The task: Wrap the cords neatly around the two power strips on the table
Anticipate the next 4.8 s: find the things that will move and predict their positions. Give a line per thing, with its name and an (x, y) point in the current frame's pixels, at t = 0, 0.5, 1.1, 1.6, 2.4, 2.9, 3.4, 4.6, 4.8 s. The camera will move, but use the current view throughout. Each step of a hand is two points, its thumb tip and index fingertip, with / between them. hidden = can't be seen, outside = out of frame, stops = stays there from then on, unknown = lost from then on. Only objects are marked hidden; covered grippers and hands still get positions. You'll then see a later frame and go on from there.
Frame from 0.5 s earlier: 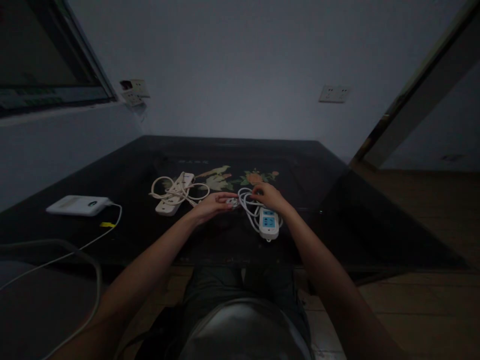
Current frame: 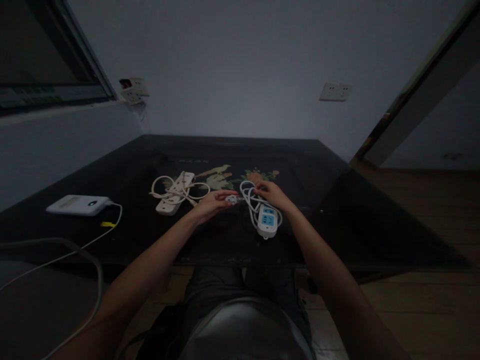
left hand: (233, 205)/(236, 193) (244, 211)/(243, 202) (254, 195)/(250, 189) (253, 199)/(252, 184) (235, 176)/(237, 177) (246, 184)/(245, 182) (242, 178)/(244, 185) (185, 166)/(178, 154) (183, 162)/(175, 154)
right hand: (253, 191)/(254, 192) (253, 190)/(254, 189) (257, 186)/(250, 183) (257, 184)/(250, 182) (264, 176)/(255, 165) (258, 188)/(243, 183) (258, 177)/(264, 170) (262, 203)/(258, 193) (262, 203)/(258, 195)

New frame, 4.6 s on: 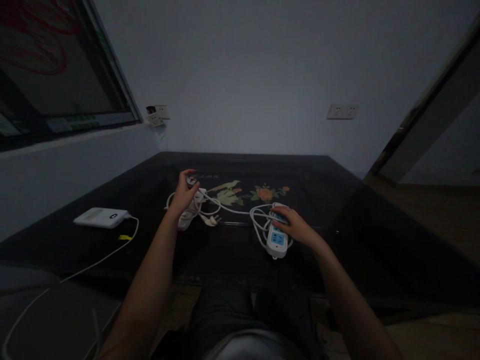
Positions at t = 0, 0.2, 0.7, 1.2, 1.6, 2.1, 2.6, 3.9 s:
left hand: (200, 184)/(194, 172) (198, 181)/(191, 173) (199, 180)/(195, 174) (196, 181)/(199, 182) (206, 198)/(212, 187) (199, 197)/(207, 191) (196, 195)/(206, 192) (216, 202)/(224, 198)

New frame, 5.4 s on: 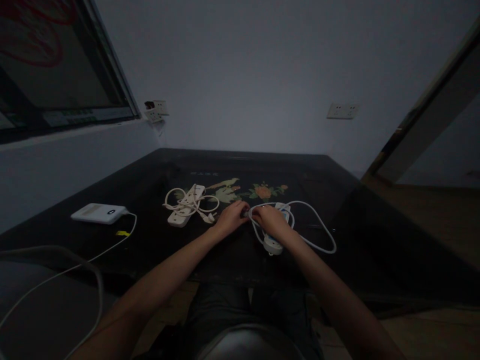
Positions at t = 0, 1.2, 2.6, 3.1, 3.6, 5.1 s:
white power strip with blue sockets and cord: (275, 229) (281, 227) (263, 239) (265, 241) (263, 242) (260, 245)
left hand: (249, 218)/(250, 210) (246, 211)/(249, 208) (248, 257)/(261, 242) (260, 230)/(262, 224) (260, 227)/(264, 225) (276, 230)/(281, 222)
right hand: (255, 215)/(254, 215) (411, 208)/(416, 185) (339, 239)/(334, 231) (443, 250)/(456, 245) outside/(479, 210) (284, 233)/(278, 229)

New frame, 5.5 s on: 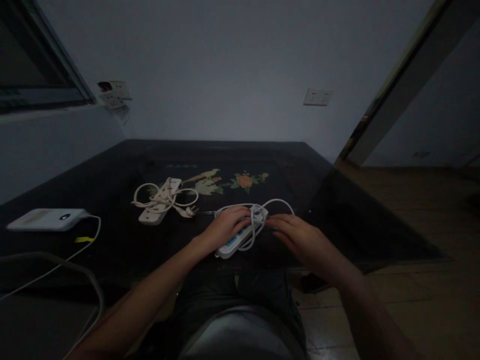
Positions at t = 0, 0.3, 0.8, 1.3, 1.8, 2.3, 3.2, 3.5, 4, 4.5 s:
left hand: (251, 222)/(258, 218) (249, 221)/(255, 218) (243, 216)/(249, 213) (217, 200)/(221, 198) (179, 170)/(179, 171) unknown
right hand: (278, 228)/(265, 220) (289, 207)/(281, 198) (262, 222)/(251, 207) (262, 215)/(251, 207) (261, 215)/(257, 213) (263, 216)/(258, 214) (266, 177)/(257, 165) (231, 175)/(218, 150) (250, 175)/(251, 176) (251, 203)/(250, 202)

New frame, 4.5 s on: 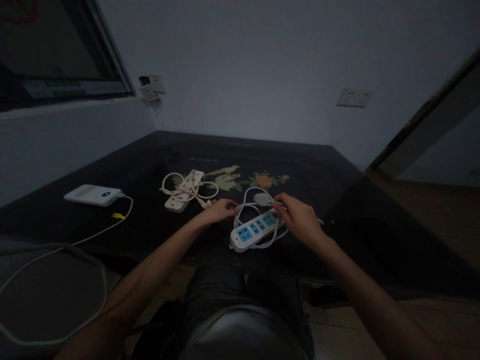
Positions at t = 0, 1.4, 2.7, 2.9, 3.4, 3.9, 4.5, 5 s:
white power strip with blue sockets and cord: (257, 228) (265, 230) (284, 226) (283, 225) (283, 226) (285, 233) (281, 231) (278, 237)
left hand: (241, 212)/(242, 212) (242, 216)/(248, 212) (216, 184)/(216, 180) (215, 175)/(215, 170) (166, 130)/(172, 128) (155, 82)/(165, 83) (137, 116)/(140, 105) (186, 181)/(188, 158)
right hand: (275, 204)/(273, 204) (242, 261)/(242, 242) (278, 254)/(270, 252) (268, 245)/(266, 240) (263, 242)/(264, 236) (255, 199)/(237, 188) (267, 192)/(263, 192) (264, 207)/(262, 204)

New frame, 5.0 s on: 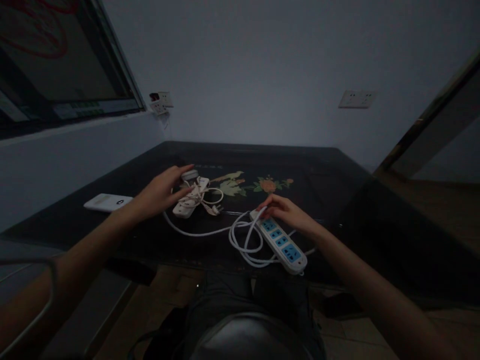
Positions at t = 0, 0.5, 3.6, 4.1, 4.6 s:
white power strip with blue sockets and cord: (281, 241) (280, 242) (291, 225) (293, 215) (289, 226)
left hand: (193, 188)/(194, 167) (215, 230)/(223, 230) (146, 157)/(145, 166) unknown
right hand: (267, 211)/(264, 208) (258, 212)/(258, 205) (294, 213)/(291, 203) (299, 230)/(293, 212) (292, 246)/(286, 228)

